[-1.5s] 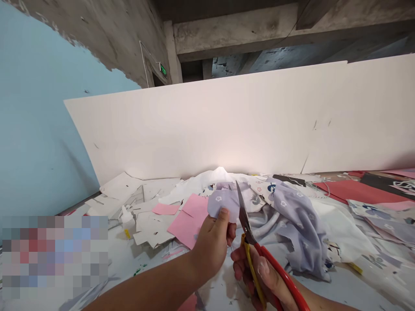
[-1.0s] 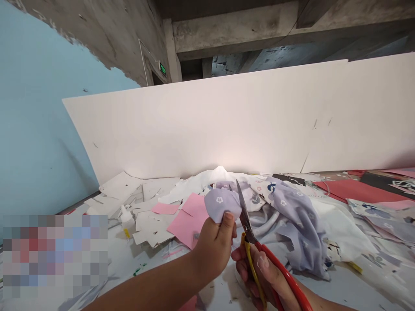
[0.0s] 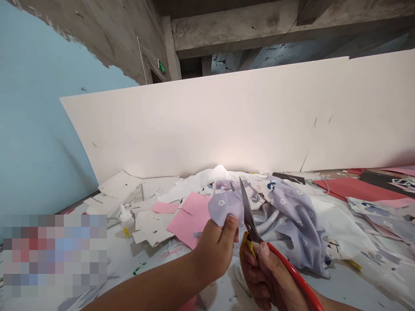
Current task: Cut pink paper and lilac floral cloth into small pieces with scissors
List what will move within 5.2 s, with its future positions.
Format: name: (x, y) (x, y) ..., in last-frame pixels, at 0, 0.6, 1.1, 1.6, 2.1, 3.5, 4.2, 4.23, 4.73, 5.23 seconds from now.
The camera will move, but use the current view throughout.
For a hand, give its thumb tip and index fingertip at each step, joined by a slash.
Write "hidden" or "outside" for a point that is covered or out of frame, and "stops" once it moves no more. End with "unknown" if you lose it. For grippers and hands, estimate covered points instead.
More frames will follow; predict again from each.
red and yellow handled scissors: (257, 243) (256, 243) (256, 243) (256, 242) (257, 241) (255, 241) (255, 243) (255, 243) (256, 241) (262, 236)
small lilac floral cloth piece: (226, 207) (224, 207) (223, 208) (224, 211) (222, 211) (221, 212) (220, 212) (220, 212) (222, 215) (221, 218)
left hand: (235, 215)/(233, 240) (233, 214)/(234, 238) (232, 214)/(234, 237) (239, 218)/(240, 239) (236, 219)/(234, 241) (234, 220)/(233, 239) (232, 221)/(231, 241) (231, 221)/(231, 241) (235, 226)/(235, 244) (233, 225)/(231, 239)
right hand: (258, 240)/(257, 270) (254, 238)/(255, 269) (262, 241)/(245, 266) (264, 239)/(242, 260) (258, 233)/(255, 267) (254, 235)/(257, 268) (263, 237)/(243, 267) (262, 236)/(243, 266) (261, 233)/(246, 264) (253, 226)/(252, 254)

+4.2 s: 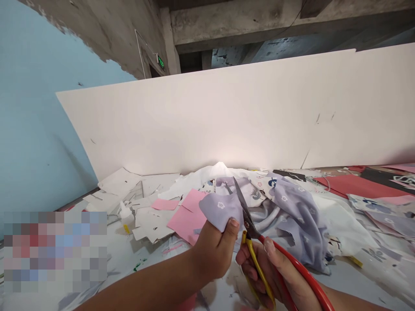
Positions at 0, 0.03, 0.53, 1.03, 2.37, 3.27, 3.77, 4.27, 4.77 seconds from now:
red and yellow handled scissors: (257, 240) (257, 240) (258, 238) (263, 233) (265, 237) (263, 235) (262, 237) (263, 238) (267, 238)
small lilac floral cloth piece: (221, 209) (221, 209) (223, 212) (222, 215) (228, 268) (211, 245) (237, 281) (225, 247) (230, 244)
left hand: (233, 218)/(232, 238) (233, 218)/(232, 238) (236, 223)/(236, 241) (234, 222)/(232, 236) (219, 261)/(228, 244) (210, 231)/(202, 220) (228, 258)/(222, 238) (205, 221)/(213, 221) (201, 230)/(224, 234)
right hand: (265, 234)/(245, 264) (265, 233)/(244, 263) (263, 230)/(247, 261) (255, 223)/(254, 251) (248, 226)/(251, 249) (250, 242)/(256, 250) (253, 252)/(245, 246) (252, 256)/(251, 245) (249, 242)/(254, 241)

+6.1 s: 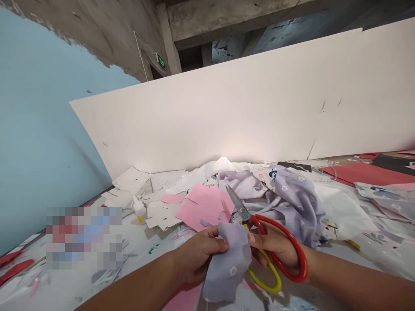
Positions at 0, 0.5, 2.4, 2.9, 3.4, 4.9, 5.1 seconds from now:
red and yellow handled scissors: (257, 232) (255, 229) (265, 217) stops
small lilac floral cloth piece: (228, 261) (233, 265) (232, 201) (238, 206) (244, 211) stops
left hand: (234, 246)/(239, 235) (239, 251)/(239, 244) (231, 178)/(230, 187) (238, 182)/(234, 192) (240, 185)/(236, 197) (237, 185)/(232, 199) (237, 184)/(233, 197)
right hand: (245, 236)/(259, 258) (240, 242)/(257, 261) (273, 228)/(260, 220) unknown

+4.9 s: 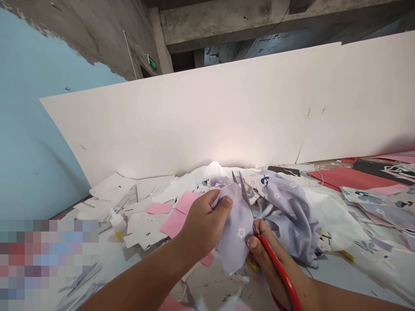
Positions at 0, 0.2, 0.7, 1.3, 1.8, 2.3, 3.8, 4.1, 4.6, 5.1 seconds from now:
red and yellow handled scissors: (258, 237) (256, 236) (256, 235) (253, 234) (255, 238) (256, 236) (258, 223) (259, 226) (261, 225) (265, 218)
small lilac floral cloth piece: (235, 228) (233, 227) (232, 224) (229, 221) (228, 222) (226, 219) (219, 211) (220, 210) (217, 205) (224, 206)
left hand: (228, 197)/(223, 213) (228, 196)/(223, 211) (226, 194)/(219, 210) (226, 193)/(218, 208) (224, 192)/(217, 207) (222, 190)/(218, 206) (206, 194)/(223, 188) (206, 192)/(221, 187) (202, 187)/(218, 182) (206, 188)/(219, 178)
right hand: (248, 234)/(253, 244) (248, 232)/(251, 244) (245, 233)/(250, 243) (242, 232)/(248, 241) (250, 235)/(256, 240) (252, 233)/(253, 241) (244, 231)/(243, 219) (242, 228)/(247, 227) (244, 226)/(244, 223) (247, 220)/(253, 217)

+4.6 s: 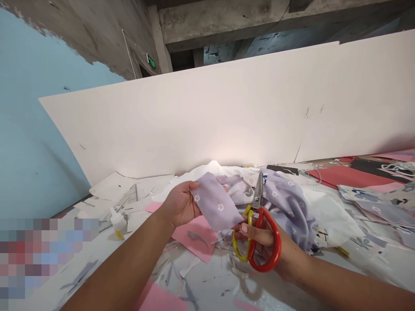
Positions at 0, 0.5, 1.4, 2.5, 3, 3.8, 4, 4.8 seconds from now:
red and yellow handled scissors: (259, 222) (262, 216) (254, 235) hidden hidden (255, 234) (255, 234) (251, 242)
small lilac floral cloth piece: (216, 203) (223, 204) (181, 262) outside outside outside outside (207, 280)
left hand: (201, 185)/(217, 180) (205, 187)/(218, 176) (189, 237)/(192, 258) (124, 299)/(125, 301) (130, 292)/(122, 294) (128, 281)/(111, 300) (163, 308)/(174, 304) (202, 242)/(194, 247)
right hand: (242, 223)/(242, 220) (245, 217)/(251, 215) (240, 230)/(246, 239) unknown

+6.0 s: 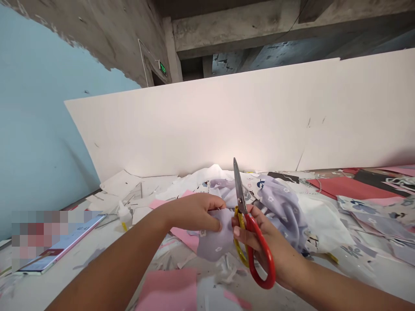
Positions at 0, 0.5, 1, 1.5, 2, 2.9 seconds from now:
red and yellow handled scissors: (247, 226) (257, 215) (261, 211) (253, 225) (248, 228) (238, 218)
small lilac floral cloth piece: (217, 235) (233, 218) (237, 215) (233, 220) (211, 204) (216, 178)
left hand: (216, 226)/(219, 225) (235, 192)/(231, 195) (237, 195)/(239, 199) (231, 198)/(230, 206) (219, 188)/(222, 191) (213, 155)/(213, 159)
right hand: (235, 228)/(242, 215) (238, 210)/(248, 204) (240, 210)/(256, 200) (233, 227)/(248, 211) (232, 228)/(244, 219) (230, 217)/(227, 219)

